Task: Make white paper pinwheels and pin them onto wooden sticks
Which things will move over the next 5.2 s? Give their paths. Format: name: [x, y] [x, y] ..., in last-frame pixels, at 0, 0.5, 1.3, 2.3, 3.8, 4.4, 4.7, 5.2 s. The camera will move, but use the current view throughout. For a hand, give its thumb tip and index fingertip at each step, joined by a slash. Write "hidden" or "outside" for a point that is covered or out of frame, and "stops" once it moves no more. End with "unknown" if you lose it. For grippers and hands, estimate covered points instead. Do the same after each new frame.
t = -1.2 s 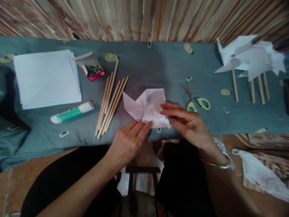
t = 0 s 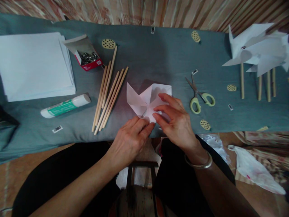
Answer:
white paper pinwheel: [149, 105] [149, 105] [148, 105] [148, 105] [150, 114] [148, 114] stops
left hand: [149, 132]/[155, 126] [150, 132]/[155, 125] [151, 132]/[154, 126] [152, 130]/[152, 126] [154, 141]/[155, 133] [148, 139]/[153, 133] [148, 141]/[152, 134] [148, 143]/[154, 136]
right hand: [157, 113]/[153, 112] [157, 112]/[152, 114] [153, 115]/[145, 112] [156, 115]/[146, 115] [178, 125]/[175, 113] [167, 129]/[161, 126] [161, 124]/[157, 126] [157, 121]/[151, 122]

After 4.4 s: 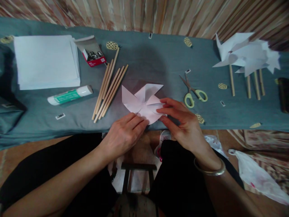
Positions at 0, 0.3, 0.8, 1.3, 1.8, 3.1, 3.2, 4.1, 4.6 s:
left hand: [144, 129]/[148, 122] [144, 131]/[148, 124] [144, 131]/[150, 125] [144, 131]/[149, 124] [145, 131]/[149, 126] [134, 117]/[140, 112] [130, 111]/[135, 105] [142, 119]/[144, 117] [125, 104]/[131, 93]
right hand: [161, 118]/[156, 114] [156, 114]/[153, 115] [153, 112]/[147, 113] [152, 111]/[148, 112] [151, 111]/[150, 113] [149, 112]/[145, 111] [149, 112]/[144, 111] [150, 114]/[143, 109] [151, 114]/[141, 107]

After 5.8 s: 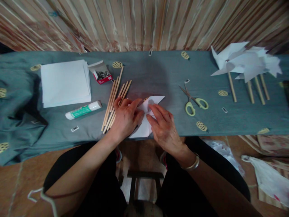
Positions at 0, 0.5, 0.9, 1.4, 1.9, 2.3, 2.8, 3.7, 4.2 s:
left hand: [142, 111]/[143, 101] [137, 113]/[140, 101] [136, 110]/[140, 100] [137, 109]/[142, 101] [138, 108]/[142, 102] [138, 109]/[142, 100] [127, 99]/[133, 87] [128, 104]/[133, 93] [130, 108]/[133, 96]
right hand: [152, 122]/[145, 116] [152, 123]/[146, 116] [139, 125]/[144, 117] [138, 124]/[143, 118] [139, 123]/[142, 118] [143, 124]/[144, 119] [145, 123]/[144, 119] [159, 116]/[152, 111] [162, 108]/[152, 110]

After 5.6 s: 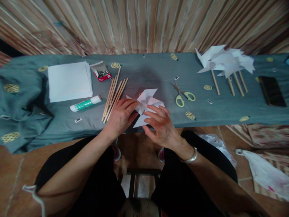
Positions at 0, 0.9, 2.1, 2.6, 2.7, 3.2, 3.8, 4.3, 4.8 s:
white paper pinwheel: [145, 108] [147, 106] [146, 94] [142, 96] [142, 95] [138, 103] [138, 104] [139, 106] [136, 108]
left hand: [138, 112]/[141, 104] [136, 111]/[133, 95] [137, 102]/[141, 100] [139, 107]/[138, 101] [137, 105]/[137, 100] [141, 107]/[138, 96] [142, 110]/[138, 101] [144, 110]/[141, 101] [144, 115]/[140, 108]
right hand: [144, 126]/[143, 126] [156, 106]/[159, 92] [158, 92]/[160, 86] [152, 98]/[155, 86] [153, 97]/[155, 86] [147, 100]/[149, 89] [141, 106]/[146, 90] [140, 105]/[146, 91] [137, 108]/[142, 96]

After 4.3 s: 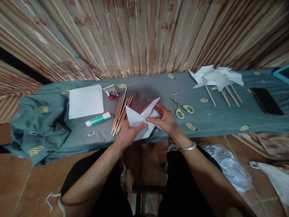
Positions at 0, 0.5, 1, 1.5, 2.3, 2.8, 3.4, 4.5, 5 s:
white paper pinwheel: [144, 120] [142, 122] [145, 115] [147, 108] [76, 92] [65, 95] [69, 95] [133, 100] [139, 102]
small metal thumbtack: hidden hidden hidden hidden hidden hidden hidden [153, 114] [163, 105]
left hand: [149, 124]/[146, 116] [150, 128]/[145, 122] [149, 116]/[145, 111] [150, 110]/[147, 108] [81, 92]/[79, 91] [69, 96]/[64, 93] [73, 96]/[69, 92] [136, 101]/[133, 99] [141, 104]/[138, 101]
right hand: [145, 119]/[149, 106] [142, 121]/[147, 111] [147, 114]/[153, 102] [170, 99]/[169, 98] [120, 96]/[117, 97] [112, 93]/[112, 93] [112, 92]/[110, 94] [154, 115]/[153, 114] [162, 107]/[162, 107]

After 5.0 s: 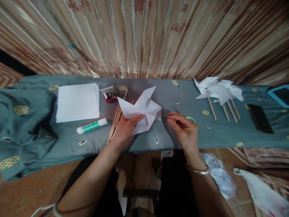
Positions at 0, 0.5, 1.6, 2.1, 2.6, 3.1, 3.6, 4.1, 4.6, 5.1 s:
white paper pinwheel: [142, 113] [154, 120] [153, 122] [153, 122] [156, 125] [154, 125] [155, 124] [154, 124] [153, 124] [152, 126]
small metal thumbtack: [168, 118] [157, 122] [157, 124] [157, 124] hidden hidden hidden hidden hidden hidden
left hand: [145, 115]/[141, 111] [157, 123]/[152, 118] [158, 124]/[153, 120] [157, 124]/[154, 122] [159, 128]/[155, 125] [158, 127]/[155, 124] [157, 127]/[153, 124] [156, 127]/[152, 125] [154, 126]/[149, 125] [154, 127]/[150, 125]
right hand: [167, 120]/[166, 120] [160, 123]/[158, 123] [159, 124]/[158, 124] [159, 124]/[162, 116] [159, 127]/[170, 106] [159, 127]/[167, 109] [158, 127]/[165, 110] [157, 126]/[162, 111] [155, 125]/[161, 113] [155, 127]/[160, 114]

